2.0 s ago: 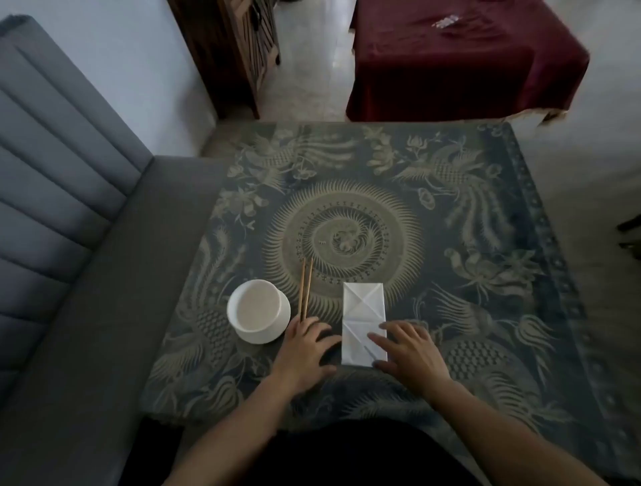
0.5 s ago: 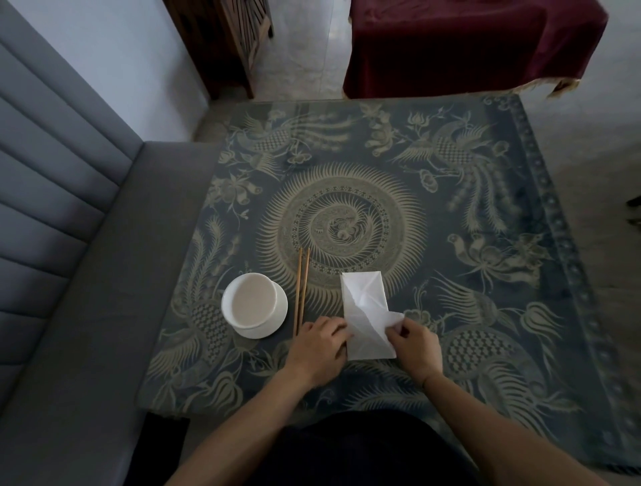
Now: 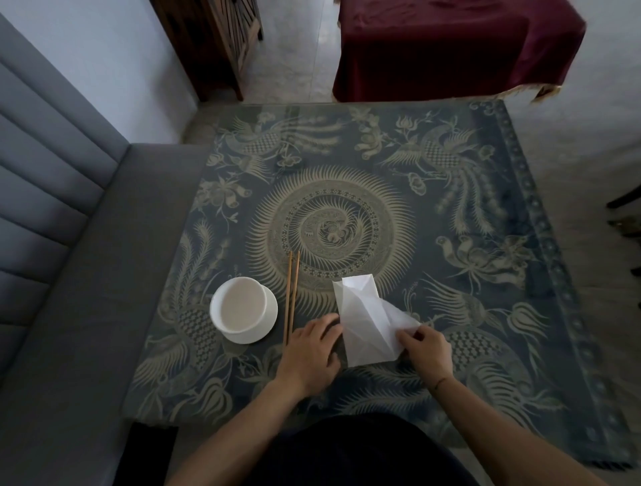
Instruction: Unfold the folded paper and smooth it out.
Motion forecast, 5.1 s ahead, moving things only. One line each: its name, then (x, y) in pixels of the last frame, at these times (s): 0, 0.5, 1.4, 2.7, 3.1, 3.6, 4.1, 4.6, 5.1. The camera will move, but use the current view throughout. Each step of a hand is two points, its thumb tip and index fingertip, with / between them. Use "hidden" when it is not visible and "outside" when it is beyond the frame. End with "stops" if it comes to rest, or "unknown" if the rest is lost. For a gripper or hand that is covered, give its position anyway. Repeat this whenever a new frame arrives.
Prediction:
left hand: (335, 354)/(342, 326) (353, 315)/(352, 282) (369, 288)/(378, 274) (354, 328)/(353, 306) (367, 331)/(361, 300) (354, 328)/(343, 302) (365, 310)/(355, 282) (352, 308)/(342, 282) (365, 334)/(356, 302)
right hand: (399, 335)/(404, 344) (388, 337)/(400, 346) (372, 305)/(371, 297) (378, 317)/(384, 284) (377, 334)/(380, 305) (386, 337)/(399, 307) (379, 316)/(387, 285) (387, 309)/(403, 283) (378, 340)/(387, 308)

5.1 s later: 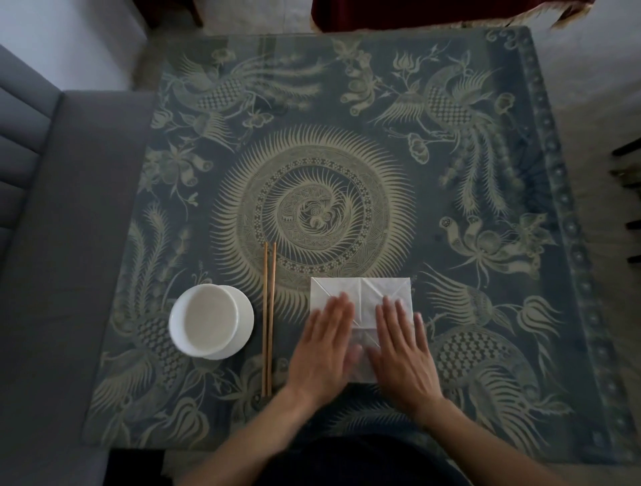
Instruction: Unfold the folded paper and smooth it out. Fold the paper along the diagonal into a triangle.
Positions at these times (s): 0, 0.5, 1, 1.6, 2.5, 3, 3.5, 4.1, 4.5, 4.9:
white paper napkin: (362, 329) (354, 330) (345, 336) (343, 334) (343, 334) (369, 321) (367, 328) (365, 344) (365, 343) (364, 338)
left hand: (357, 344)/(346, 306) (332, 369)/(317, 332) (313, 345)/(301, 310) (308, 298)/(310, 271) (316, 300)/(314, 299) (361, 325)/(361, 321) (375, 359)/(375, 351) (349, 377)/(351, 356) (359, 403)/(366, 382) (366, 405)/(378, 376)
right hand: (371, 348)/(381, 310) (397, 363)/(416, 325) (392, 349)/(404, 313) (367, 301)/(387, 271) (368, 362)/(363, 333) (365, 373)/(362, 340) (393, 382)/(388, 353) (396, 355)/(395, 325) (404, 369)/(401, 333) (407, 402)/(395, 372)

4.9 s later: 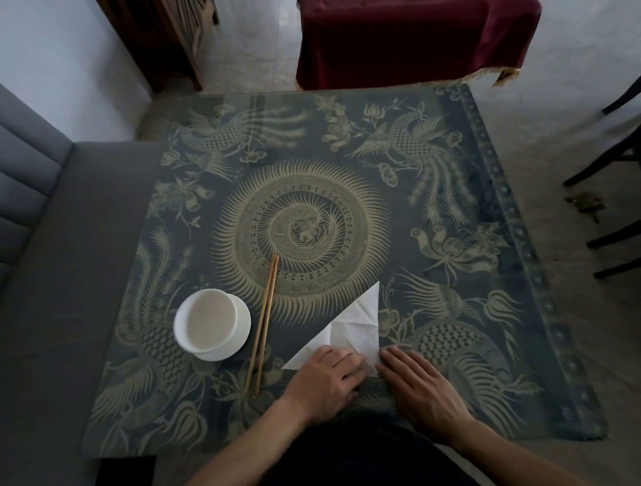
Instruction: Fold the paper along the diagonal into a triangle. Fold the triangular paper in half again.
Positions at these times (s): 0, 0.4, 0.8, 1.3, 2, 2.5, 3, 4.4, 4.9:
left hand: (356, 393)/(366, 367) (354, 405)/(359, 364) (349, 372)/(340, 332) (326, 385)/(314, 345) (306, 405)/(298, 361) (329, 369)/(331, 332) (344, 361)/(342, 324) (356, 299)/(355, 274) (371, 287)/(369, 287)
right hand: (394, 389)/(381, 364) (398, 393)/(383, 368) (370, 352)/(363, 323) (356, 322)/(366, 287) (360, 320)/(372, 283) (356, 352)/(365, 311) (346, 359)/(354, 321) (355, 392)/(345, 359) (356, 385)/(346, 355)

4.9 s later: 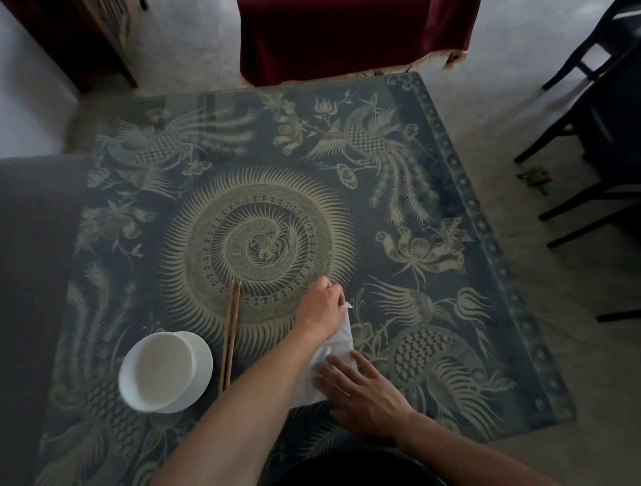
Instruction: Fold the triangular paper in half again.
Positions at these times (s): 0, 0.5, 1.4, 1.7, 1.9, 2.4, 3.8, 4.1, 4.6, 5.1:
white paper napkin: (329, 356) (328, 352) (315, 355) (313, 366) (314, 366) (314, 365) (314, 365) (312, 365) (323, 361) (316, 367)
left hand: (341, 302)/(339, 302) (342, 296)/(343, 297) (307, 332)/(310, 328) (294, 365)/(299, 363) (291, 384)/(293, 381) (286, 411)/(289, 400) (281, 442)/(272, 394) (306, 399)/(294, 354) (318, 380)/(304, 337) (320, 390)/(304, 349)
right hand: (335, 412)/(322, 379) (332, 410)/(319, 378) (332, 403)/(320, 372) (335, 405)/(324, 378) (335, 404)/(325, 380) (340, 404)/(330, 377) (357, 397)/(358, 353) (331, 394)/(331, 350) (345, 385)/(345, 343) (325, 384)/(322, 343)

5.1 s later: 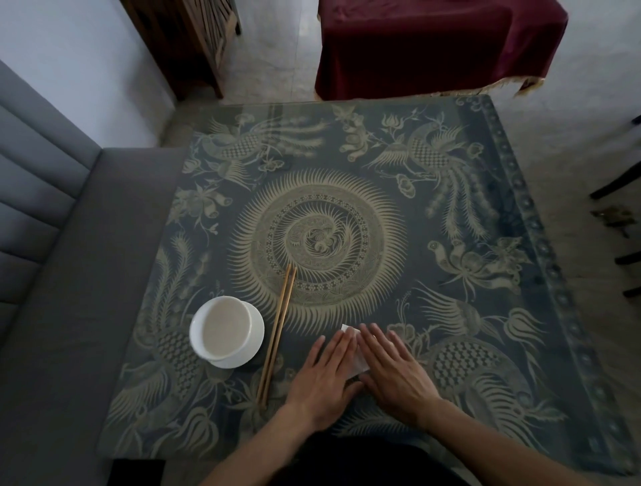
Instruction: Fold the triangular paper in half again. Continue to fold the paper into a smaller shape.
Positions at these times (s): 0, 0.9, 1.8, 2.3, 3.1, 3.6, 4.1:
left hand: (358, 376)/(347, 336) (345, 391)/(342, 346) (344, 370)/(342, 345) (358, 344)/(362, 327) (348, 339)/(345, 336) (337, 346)/(339, 343) (331, 356)/(337, 346)
right hand: (363, 372)/(365, 334) (360, 380)/(364, 340) (401, 373)/(408, 340) (382, 368)/(401, 352) (374, 332)/(366, 320) (373, 360)/(367, 354) (371, 381)/(373, 371)

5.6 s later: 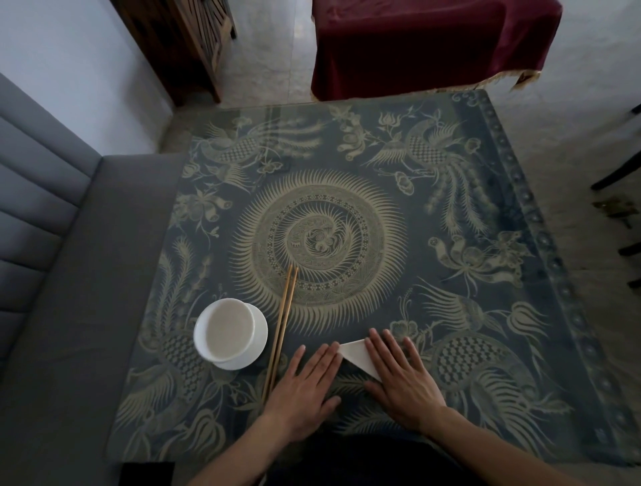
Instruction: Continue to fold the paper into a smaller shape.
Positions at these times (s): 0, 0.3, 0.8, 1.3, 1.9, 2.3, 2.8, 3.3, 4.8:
white paper napkin: (359, 354) (359, 352) (365, 354) (363, 357) (363, 354) (366, 353) (367, 357) (364, 355) (358, 368)
left hand: (337, 393)/(335, 350) (346, 394)/(344, 349) (342, 390)/(340, 349) (360, 383)/(357, 341) (336, 386)/(333, 348) (351, 350)/(341, 323) (353, 353)/(346, 347) (352, 346)/(351, 345) (349, 380)/(350, 367)
right hand: (367, 381)/(374, 342) (366, 400)/(368, 353) (393, 419)/(385, 377) (368, 382)/(369, 343) (377, 375)/(381, 338) (379, 371)/(385, 343) (376, 377)/(380, 359) (369, 366)/(375, 340) (377, 381)/(376, 373)

